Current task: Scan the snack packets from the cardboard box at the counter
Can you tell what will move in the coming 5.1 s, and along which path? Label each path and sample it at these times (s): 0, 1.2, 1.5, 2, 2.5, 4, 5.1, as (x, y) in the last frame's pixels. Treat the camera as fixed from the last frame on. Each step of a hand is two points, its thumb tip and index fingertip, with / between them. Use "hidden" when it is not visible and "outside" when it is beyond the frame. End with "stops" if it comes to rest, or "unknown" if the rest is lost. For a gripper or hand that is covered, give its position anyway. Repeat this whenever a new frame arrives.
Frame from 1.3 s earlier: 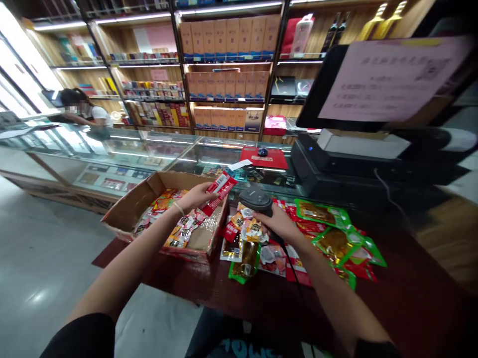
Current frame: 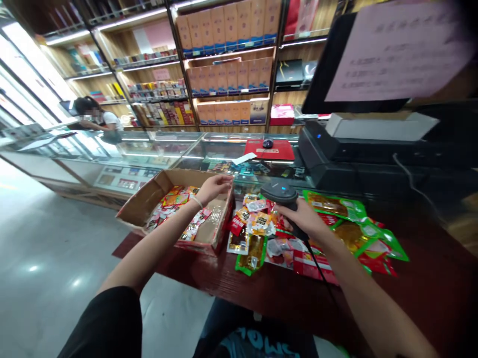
black handheld barcode scanner: (281, 195) (217, 197) (222, 196) (246, 196) (285, 200) (200, 194) (201, 195)
small white and orange snack packet: hidden (195, 197) (200, 188) (220, 187) (257, 204) hidden hidden
left hand: (232, 185)/(233, 180) (194, 203)/(191, 205) (199, 189)/(201, 190) (218, 188)/(223, 187) (256, 198)/(257, 196) (182, 219)/(181, 208) (177, 199)/(178, 197)
right hand: (273, 207)/(280, 211) (214, 207)/(220, 209) (220, 208)/(225, 208) (243, 210)/(249, 214) (278, 211)/(285, 215) (199, 205)/(206, 205) (200, 205)/(209, 208)

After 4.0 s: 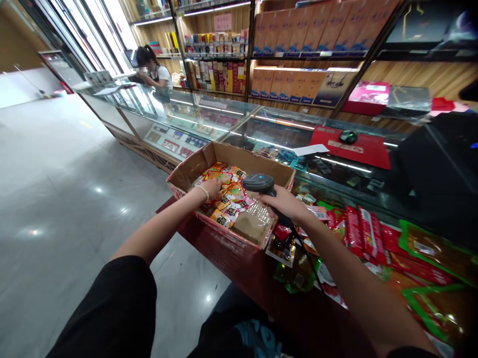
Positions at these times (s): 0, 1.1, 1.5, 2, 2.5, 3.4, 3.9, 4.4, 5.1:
black handheld barcode scanner: (259, 185) (260, 187) (283, 187) (406, 218) (348, 200) (266, 181) (272, 182) (338, 200) (427, 233)
small yellow and white snack packet: (222, 179) (228, 176) (244, 177) (335, 220) hidden hidden hidden hidden hidden
red-edged orange snack packet: hidden hidden hidden hidden hidden (219, 170) (220, 175) (249, 173) (340, 180)
left hand: (223, 200)/(222, 188) (226, 180)/(225, 177) (243, 183)/(240, 178) (331, 216)/(334, 206) (270, 184)/(266, 179) (213, 189)/(222, 176) (220, 197)/(224, 191) (246, 169)/(246, 173) (335, 181)/(329, 179)
right hand: (255, 198)/(263, 199) (258, 198)/(266, 205) (279, 200)/(287, 207) (389, 230)/(396, 245) (338, 215)/(344, 223) (261, 194)/(267, 198) (265, 194)/(271, 199) (325, 212)/(328, 222) (401, 243)/(406, 257)

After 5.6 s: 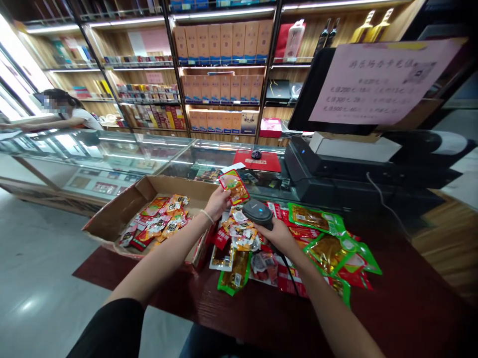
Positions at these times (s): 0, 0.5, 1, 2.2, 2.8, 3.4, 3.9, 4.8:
black handheld barcode scanner: (258, 214) (279, 217) (343, 230) (192, 199) (189, 200) (196, 200) (233, 204) (334, 222)
red-edged orange snack packet: (235, 187) (244, 197) (279, 209) (272, 216) (272, 216) (272, 216) (272, 216) hidden
red-edged orange snack packet: hidden hidden hidden (153, 205) (161, 203) (166, 197) (199, 198) (271, 207)
left hand: (235, 191)/(234, 185) (244, 199)/(243, 194) (283, 211)/(283, 207) (152, 206)/(154, 202) (165, 210)/(162, 203) (167, 200)/(168, 200) (198, 199)/(203, 197) (270, 205)/(269, 204)
right hand: (254, 225)/(255, 223) (274, 229)/(276, 230) (332, 237)/(335, 250) (189, 211)/(196, 215) (185, 212)/(193, 214) (190, 210)/(199, 215) (226, 217)/(234, 224) (323, 231)/(326, 240)

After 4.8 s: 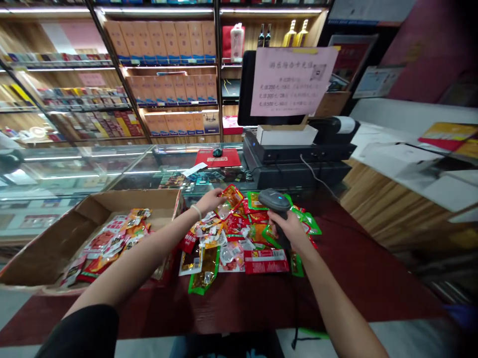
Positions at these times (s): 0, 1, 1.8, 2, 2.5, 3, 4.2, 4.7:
black handheld barcode scanner: (274, 202) (204, 202) (140, 213) (141, 212) (142, 212) (160, 220) (225, 209) (153, 213)
red-edged orange snack packet: (229, 201) (238, 207) stops
small white and orange snack packet: hidden hidden (114, 238) (118, 240) (105, 221) (126, 209) (200, 214) hidden
left hand: (227, 199)/(227, 198) (162, 210)/(167, 203) (118, 248)/(119, 233) (120, 256)/(125, 238) (107, 218)/(109, 221) (128, 208)/(134, 208) (189, 211)/(194, 206) (116, 234)/(120, 229)
right hand: (267, 212)/(271, 218) (197, 216)/(206, 222) (134, 227)/(148, 228) (135, 226)/(149, 228) (136, 225)/(150, 227) (156, 236)/(167, 237) (217, 221)/(224, 228) (149, 228)/(161, 228)

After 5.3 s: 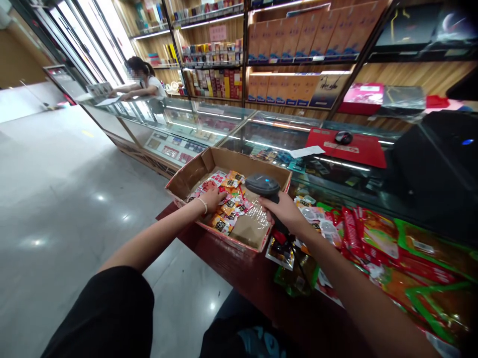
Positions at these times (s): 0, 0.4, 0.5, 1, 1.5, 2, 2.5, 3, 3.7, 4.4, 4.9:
black handheld barcode scanner: (263, 187) (264, 188) (265, 188) (297, 200) (356, 226) (402, 245) (449, 258) (357, 225) (307, 201) (324, 203) (338, 209)
small white and orange snack packet: (222, 194) (223, 189) (224, 184) (243, 182) (296, 183) (322, 194) (356, 227) hidden hidden hidden hidden
small yellow and white snack packet: hidden hidden hidden hidden hidden hidden hidden hidden (244, 218) (247, 192) (263, 179)
left hand: (219, 209)/(226, 196) (224, 194)/(222, 194) (226, 192)/(222, 191) (247, 185)/(242, 186) (303, 189)/(293, 185) (330, 201)/(317, 196) (349, 225)/(349, 216) (286, 198)/(282, 193) (241, 236)/(253, 220) (249, 192)/(252, 192) (257, 186)/(260, 175)
right hand: (256, 199)/(263, 203) (258, 200)/(264, 203) (260, 201)/(266, 204) (289, 212)/(297, 223) (342, 241)/(352, 254) (388, 260)/(391, 270) (429, 272)/(426, 285) (345, 239)/(351, 252) (299, 213)/(302, 222) (315, 216)/(311, 222) (328, 222)/(328, 233)

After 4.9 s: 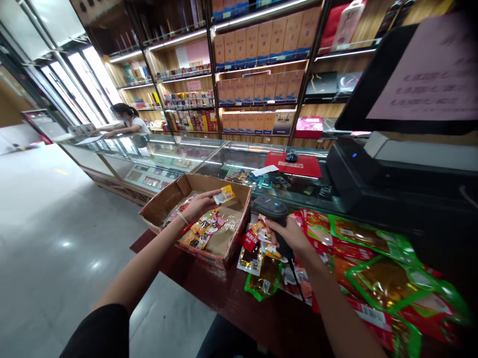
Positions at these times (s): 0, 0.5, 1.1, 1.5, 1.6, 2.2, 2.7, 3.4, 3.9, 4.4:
black handheld barcode scanner: (270, 209) (317, 222) (346, 239) (322, 227) (310, 221) (226, 192) (226, 193) (240, 193) (296, 226) (339, 252)
small yellow and white snack packet: (224, 195) (266, 193) (289, 226) (276, 220) (276, 220) hidden hidden hidden hidden hidden
small yellow and white snack packet: (210, 199) (210, 199) (210, 199) (210, 199) (210, 199) (210, 199) (210, 198) (209, 186) (253, 198) (281, 216)
left hand: (218, 201)/(222, 192) (261, 198)/(262, 187) (285, 237)/(288, 218) (271, 228)/(277, 223) (261, 221)/(267, 217) (203, 200)/(206, 196) (206, 208)/(206, 203) (208, 188)/(204, 187) (255, 204)/(252, 199) (284, 222)/(277, 218)
right hand: (264, 220)/(269, 229) (308, 234)/(314, 247) (336, 249)/(340, 257) (313, 239)/(319, 250) (301, 232)/(307, 243) (222, 203)/(227, 205) (223, 201)/(227, 204) (234, 202)/(239, 209) (286, 238)/(291, 245) (331, 265)/(330, 267)

